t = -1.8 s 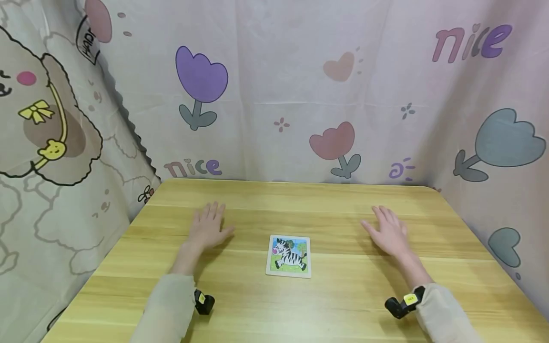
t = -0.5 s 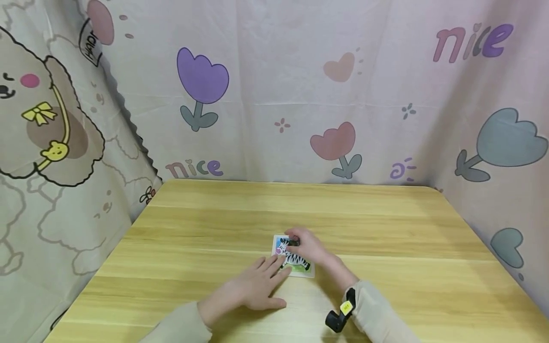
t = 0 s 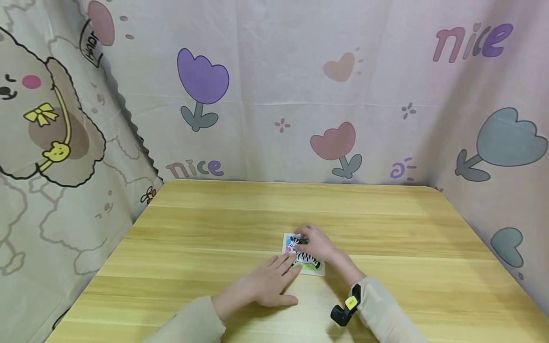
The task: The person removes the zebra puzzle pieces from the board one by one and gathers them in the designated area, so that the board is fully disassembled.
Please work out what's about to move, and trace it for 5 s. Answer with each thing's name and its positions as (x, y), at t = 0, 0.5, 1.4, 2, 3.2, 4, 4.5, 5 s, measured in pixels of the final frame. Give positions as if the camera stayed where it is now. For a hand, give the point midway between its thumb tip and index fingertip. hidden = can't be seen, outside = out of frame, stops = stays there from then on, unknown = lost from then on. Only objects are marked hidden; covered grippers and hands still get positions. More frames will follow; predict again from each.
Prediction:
blue puzzle piece with zebra ear: (293, 241) (293, 241) (292, 241) (294, 237) (343, 228) stops
right hand: (288, 242) (286, 244) (285, 244) (290, 237) (341, 225) (312, 231) (291, 244) (291, 246)

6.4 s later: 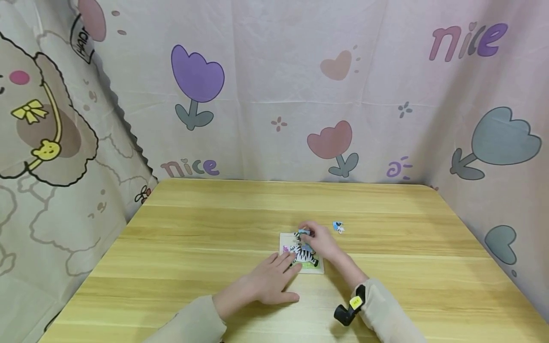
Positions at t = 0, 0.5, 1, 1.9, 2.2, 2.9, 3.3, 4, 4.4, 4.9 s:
puzzle piece with zebra mane: (303, 233) (338, 227) (358, 225) (350, 227) stops
puzzle piece with sky and tree: (311, 243) (311, 243) (311, 243) (311, 243) (311, 243) (311, 243) (312, 242) (312, 243) (312, 240) (324, 233)
right hand: (294, 235) (332, 227) (354, 224) (350, 223) (343, 220) (307, 240) (302, 248) (303, 251) (303, 243) (316, 237)

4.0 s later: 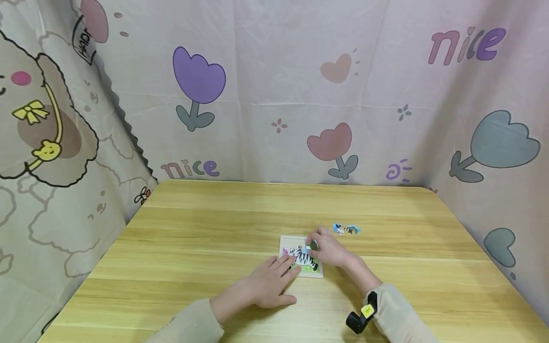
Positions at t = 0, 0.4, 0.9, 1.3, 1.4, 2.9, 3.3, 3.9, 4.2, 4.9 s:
puzzle piece with sky and tree: (312, 245) (312, 242) (324, 235) (356, 229) (361, 230) (363, 231) stops
right hand: (303, 253) (303, 245) (316, 239) (350, 230) (355, 228) (361, 227) (328, 230) (290, 248) (287, 255) (288, 256)

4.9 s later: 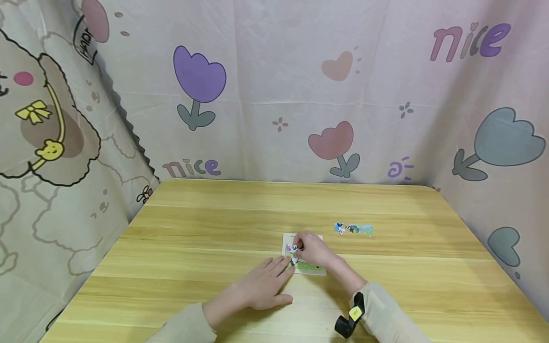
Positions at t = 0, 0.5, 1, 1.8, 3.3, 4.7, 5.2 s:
puzzle piece with pink zebra muzzle: (293, 250) (293, 250) (298, 241) (340, 241) hidden (343, 239) (343, 239)
right hand: (290, 255) (288, 253) (291, 245) (336, 241) (330, 235) (299, 254) (301, 248)

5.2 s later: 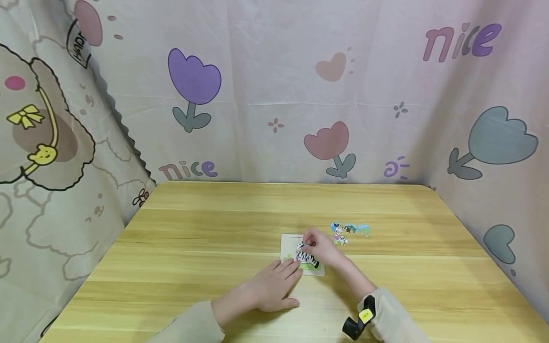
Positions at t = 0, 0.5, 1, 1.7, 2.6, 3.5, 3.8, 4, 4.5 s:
puzzle piece with zebra stripes: (304, 251) (320, 247) (356, 246) stops
right hand: (298, 249) (315, 245) (350, 242) (353, 243) (352, 239) (307, 252) stops

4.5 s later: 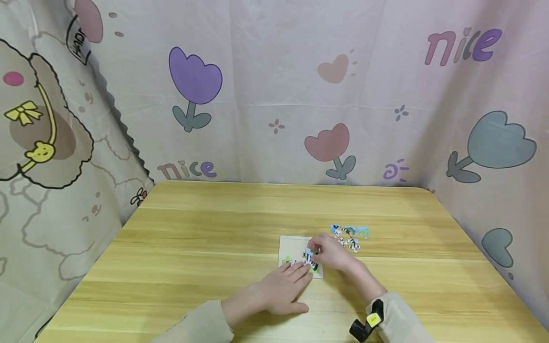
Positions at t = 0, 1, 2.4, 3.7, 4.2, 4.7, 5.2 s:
puzzle piece with zebra rump: (311, 255) (336, 244) (367, 245) stops
right hand: (305, 257) (332, 244) (366, 244) (327, 239) (292, 254) (288, 262) (288, 263)

